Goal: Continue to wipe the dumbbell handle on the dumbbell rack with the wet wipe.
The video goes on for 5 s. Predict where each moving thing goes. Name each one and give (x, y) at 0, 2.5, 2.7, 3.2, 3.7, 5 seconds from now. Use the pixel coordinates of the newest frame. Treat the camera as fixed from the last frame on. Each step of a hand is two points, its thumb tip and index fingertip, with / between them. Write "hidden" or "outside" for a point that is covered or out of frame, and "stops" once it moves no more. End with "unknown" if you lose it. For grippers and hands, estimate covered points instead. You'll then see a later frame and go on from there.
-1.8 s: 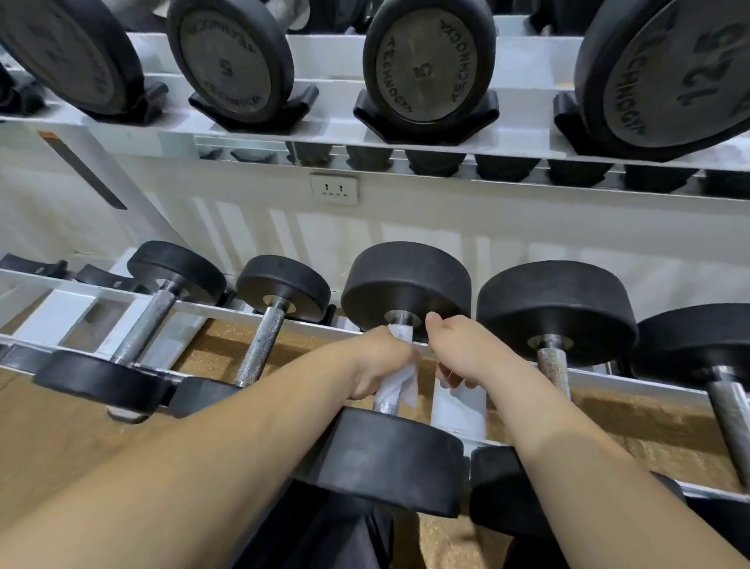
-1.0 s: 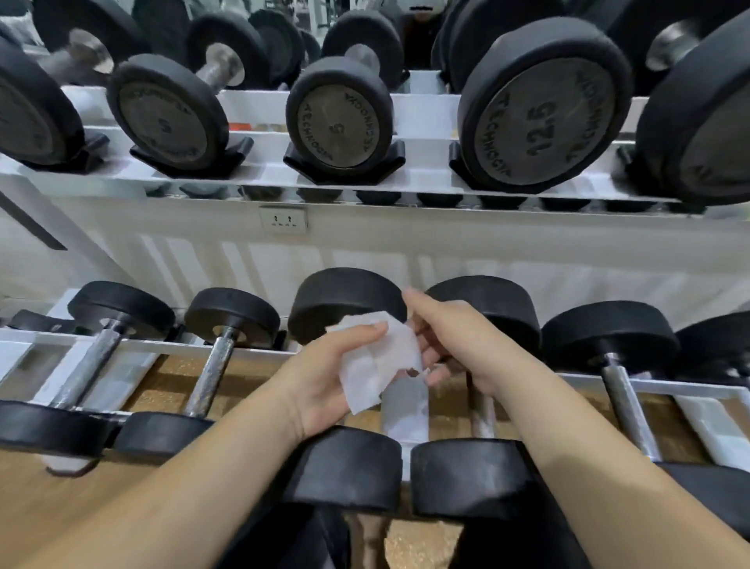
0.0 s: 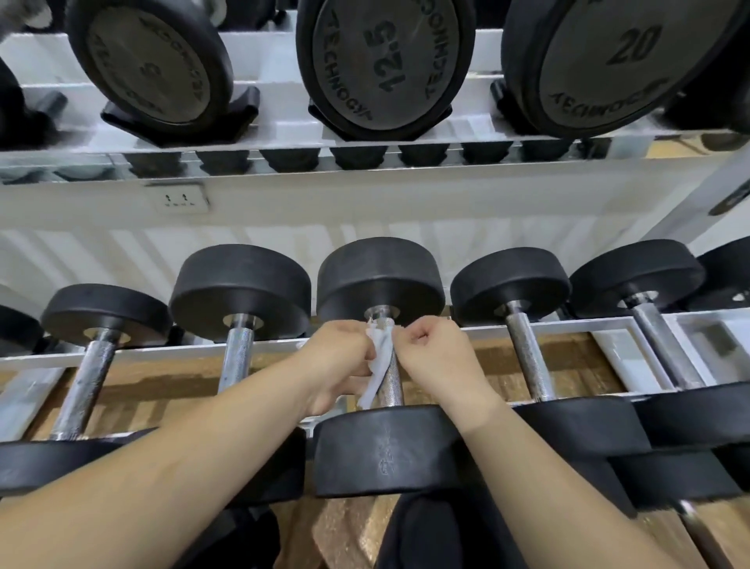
white wet wipe: (377, 358) (395, 370) (390, 369) (392, 360) (393, 339) (386, 343)
left hand: (362, 366)/(388, 357) (406, 326)/(406, 351) (361, 314)/(390, 368) (369, 350)/(367, 364) (367, 334)/(369, 339) (339, 354)/(353, 337)
right hand: (397, 330)/(411, 353) (397, 326)/(400, 352) (378, 369)/(387, 368) (390, 349)/(389, 351) (395, 326)/(396, 329) (391, 322)/(371, 349)

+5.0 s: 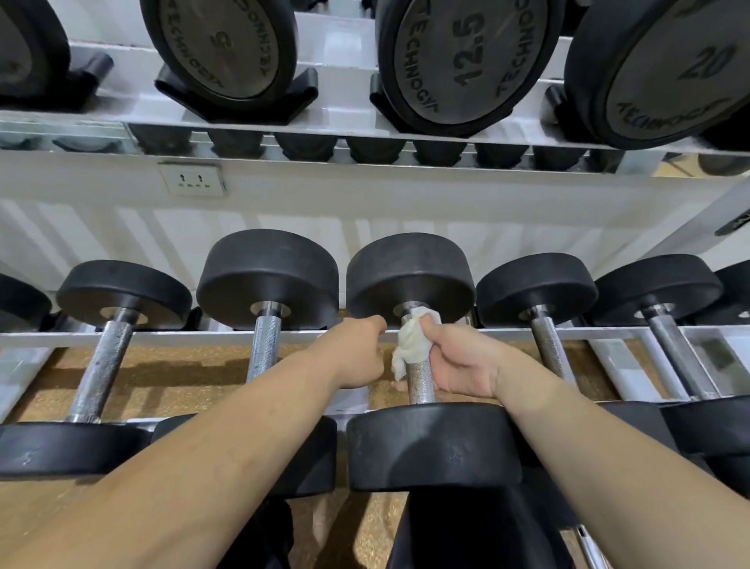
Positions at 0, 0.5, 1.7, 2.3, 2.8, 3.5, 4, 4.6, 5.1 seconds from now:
white wet wipe: (414, 340) (427, 361) (430, 332) (406, 327) (416, 349) (410, 329) (426, 386) (426, 344) (433, 349)
left hand: (368, 349)/(380, 333) (367, 355)/(378, 333) (392, 341)/(392, 322) (400, 348)/(401, 335) (396, 351)/(387, 319) (394, 345)/(390, 322) (392, 352)/(390, 325) (385, 352)/(392, 328) (433, 354)/(453, 325)
right hand: (420, 320)/(397, 345) (442, 338)/(431, 352) (433, 328)/(424, 337) (392, 320)/(389, 329) (399, 353)/(400, 375) (403, 312)/(392, 328) (433, 387)/(453, 409) (432, 356)/(422, 362) (465, 333)/(440, 357)

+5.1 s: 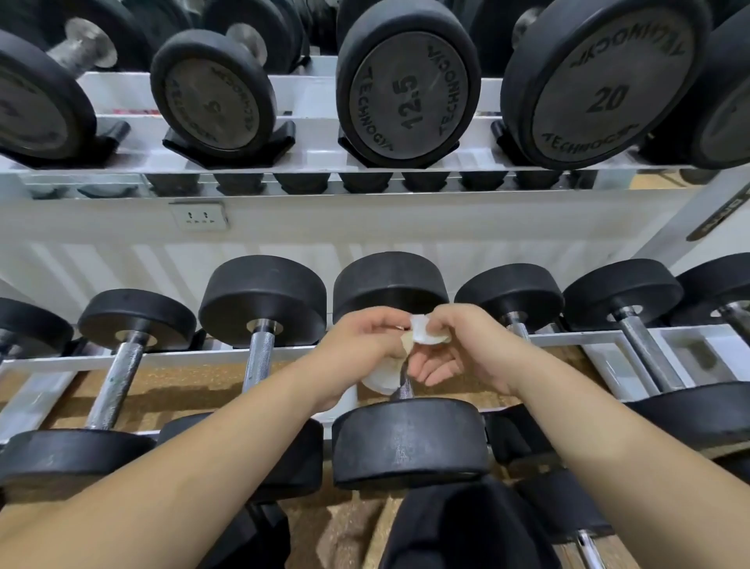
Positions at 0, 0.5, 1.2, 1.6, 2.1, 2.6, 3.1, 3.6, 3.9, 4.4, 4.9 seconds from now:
white wet wipe: (402, 350) (391, 369) (351, 339) (400, 356) (406, 360) (415, 318) (455, 353) (480, 352) (539, 344) (538, 354) (523, 346)
left hand: (401, 354)/(420, 328) (397, 359)/(385, 370) (372, 301)/(359, 323) (414, 361)/(385, 351) (414, 356)/(408, 386) (428, 326)/(383, 347) (466, 332)/(473, 343) (495, 315)/(474, 348) (539, 341)/(535, 332) (509, 335)/(520, 321) (503, 329)/(490, 336)
right hand: (429, 334)/(410, 358) (404, 351)/(399, 332) (417, 333)/(413, 342) (434, 347)/(426, 335) (432, 343)/(426, 333) (436, 295)/(406, 319) (464, 303)/(473, 353) (514, 301)/(547, 356) (569, 290)/(544, 325) (570, 332)/(580, 314) (547, 344)/(546, 338)

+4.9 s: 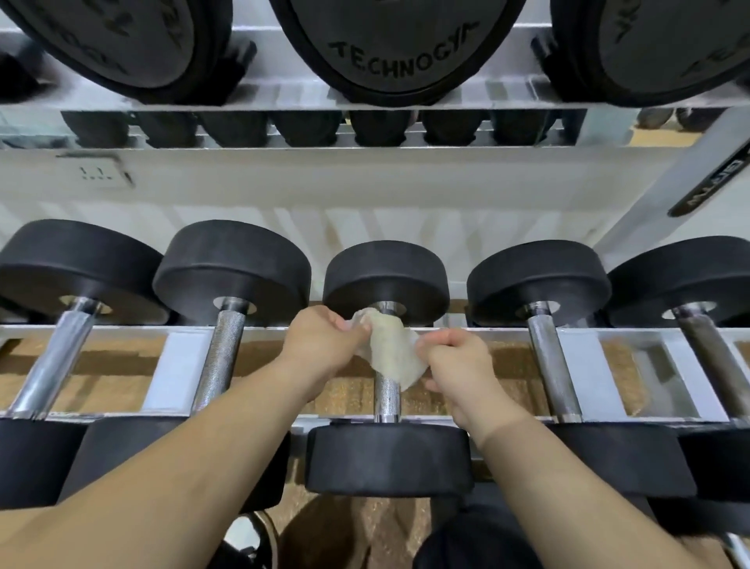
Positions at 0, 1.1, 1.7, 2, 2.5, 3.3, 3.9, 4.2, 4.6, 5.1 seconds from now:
white wet wipe: (390, 346) (397, 353) (388, 347) (388, 350) (384, 336) (389, 347) (408, 378) (387, 371) (396, 388) (395, 387)
left hand: (369, 324)/(348, 331) (375, 340)/(379, 362) (376, 344)/(384, 364) (374, 354)/(371, 375) (354, 344)/(346, 363) (345, 337)/(339, 353) (360, 349)/(351, 368) (353, 368)/(363, 381) (372, 390)/(377, 393) (364, 395)/(373, 392)
right hand: (423, 345)/(422, 337) (429, 344)/(420, 348) (393, 343)/(379, 349) (392, 345)/(376, 360) (392, 326)/(379, 327) (402, 340)/(394, 340) (436, 377)/(425, 382) (400, 371)/(377, 372) (419, 393)/(408, 400) (421, 386)/(406, 401)

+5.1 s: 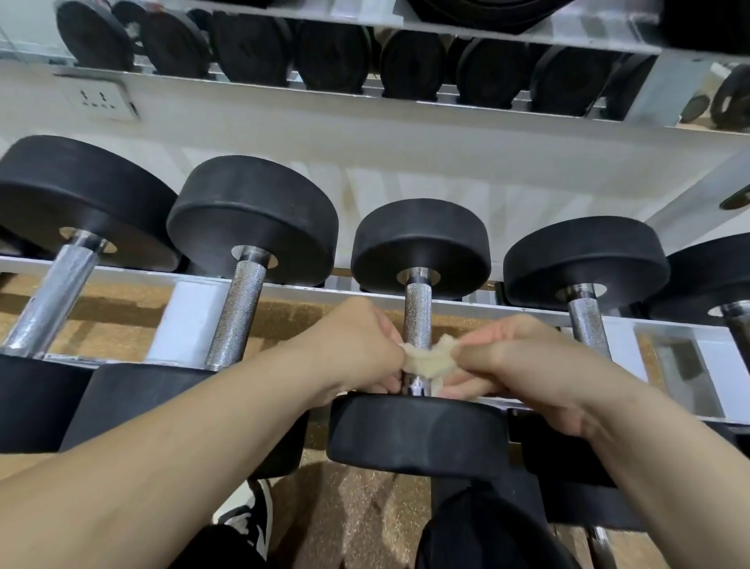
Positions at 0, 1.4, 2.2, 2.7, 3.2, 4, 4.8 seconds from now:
white wet wipe: (429, 359) (424, 349) (429, 296) (439, 300) (432, 387) (429, 334) (457, 312)
left hand: (394, 364)/(404, 362) (430, 330)/(432, 318) (409, 292)/(424, 291) (424, 288)/(431, 292) (428, 390)/(428, 396) (423, 315)/(436, 323) (460, 303)/(467, 285)
right hand: (458, 360)/(441, 374) (439, 321)/(438, 336) (462, 309)/(453, 302) (462, 320)/(455, 323) (457, 322)/(448, 327) (451, 320)/(438, 327) (481, 292)/(457, 297)

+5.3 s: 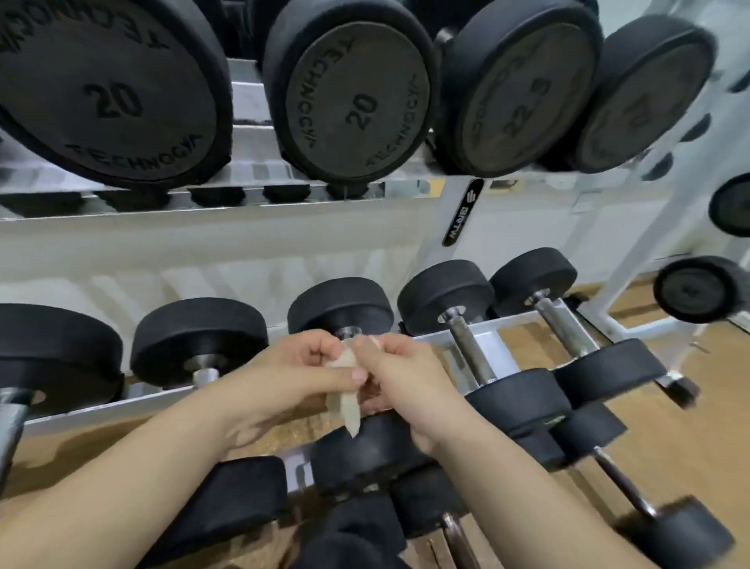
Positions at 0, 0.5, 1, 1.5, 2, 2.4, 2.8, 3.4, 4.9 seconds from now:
white wet wipe: (346, 387) (372, 358) (360, 383) (364, 367) (368, 357) (357, 367) (375, 372) (374, 389) (362, 363)
left hand: (368, 379)/(346, 370) (352, 322)/(354, 320) (372, 339)/(366, 336) (339, 327)/(345, 323) (338, 324)/(347, 328) (333, 353)/(322, 350) (374, 345)/(364, 354) (392, 388)/(392, 391) (332, 395)/(359, 364)
right hand: (353, 340)/(347, 364) (403, 364)/(392, 341) (360, 345)/(374, 355) (365, 352)/(362, 357) (388, 342)/(382, 344) (388, 331)/(382, 320) (392, 362)/(388, 369) (399, 368)/(393, 373) (387, 318)/(379, 335)

